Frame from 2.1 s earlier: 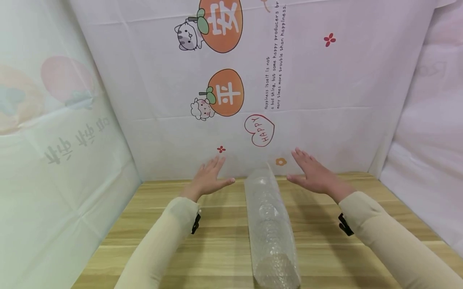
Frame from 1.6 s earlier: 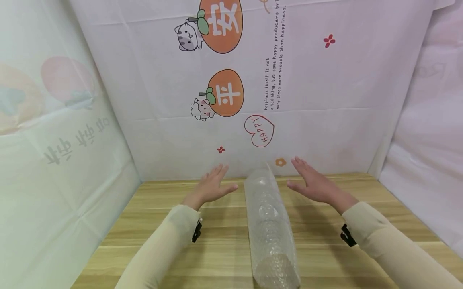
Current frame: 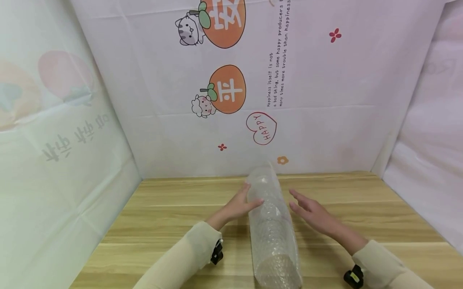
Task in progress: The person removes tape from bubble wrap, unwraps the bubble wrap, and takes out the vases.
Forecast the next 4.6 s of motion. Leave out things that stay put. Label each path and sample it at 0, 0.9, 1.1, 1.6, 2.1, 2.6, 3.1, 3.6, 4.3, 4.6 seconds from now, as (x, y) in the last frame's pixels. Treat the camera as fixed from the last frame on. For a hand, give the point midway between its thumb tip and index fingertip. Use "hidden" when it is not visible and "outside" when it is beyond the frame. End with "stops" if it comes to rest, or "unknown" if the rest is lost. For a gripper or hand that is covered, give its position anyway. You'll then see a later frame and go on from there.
right hand: (295, 197) (291, 206) (290, 208) (289, 211) (289, 212) (289, 213) (289, 212) (291, 212) (293, 204) (291, 199)

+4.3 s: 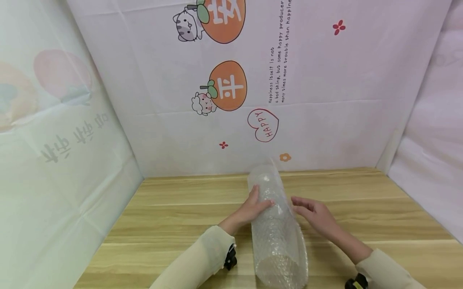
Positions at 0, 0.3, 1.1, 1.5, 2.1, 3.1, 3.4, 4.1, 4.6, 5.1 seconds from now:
right hand: (297, 202) (294, 197) (287, 196) (288, 197) (289, 196) (289, 185) (286, 183) stops

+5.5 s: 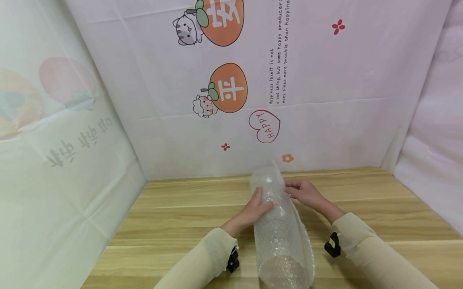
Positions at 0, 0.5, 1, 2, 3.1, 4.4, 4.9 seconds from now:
right hand: (288, 186) (288, 185) (288, 175) (281, 177) stops

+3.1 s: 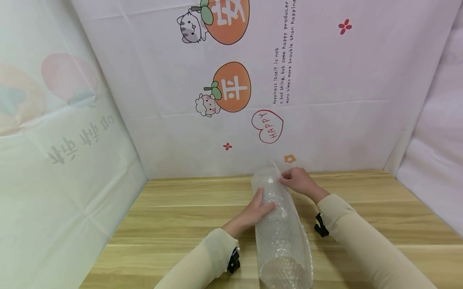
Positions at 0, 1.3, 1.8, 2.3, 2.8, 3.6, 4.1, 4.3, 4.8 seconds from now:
right hand: (284, 178) (285, 179) (286, 178) (293, 181) (301, 189) (311, 201) (316, 203) (317, 204) (315, 208)

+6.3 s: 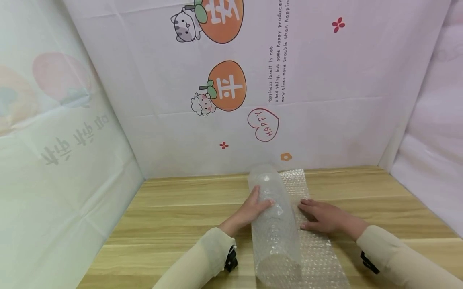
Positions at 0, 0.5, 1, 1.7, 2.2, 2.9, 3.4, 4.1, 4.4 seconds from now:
left hand: (268, 192) (269, 191) (271, 190) (287, 201) (285, 201) (273, 196) (266, 199) (273, 201) (276, 198)

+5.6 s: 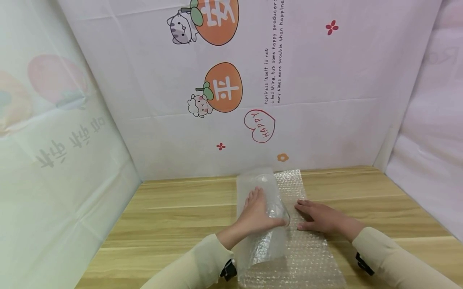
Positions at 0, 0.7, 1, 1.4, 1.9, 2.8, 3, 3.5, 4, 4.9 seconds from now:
clear bubble wrap sheet: (274, 228) (270, 229) (267, 230) (265, 229) (262, 229) (258, 230) (258, 230) (256, 230) (254, 231) (252, 231)
left hand: (278, 203) (257, 197) (246, 198) (238, 202) (230, 206) (213, 211) (211, 212) (207, 211) (200, 213) (200, 227)

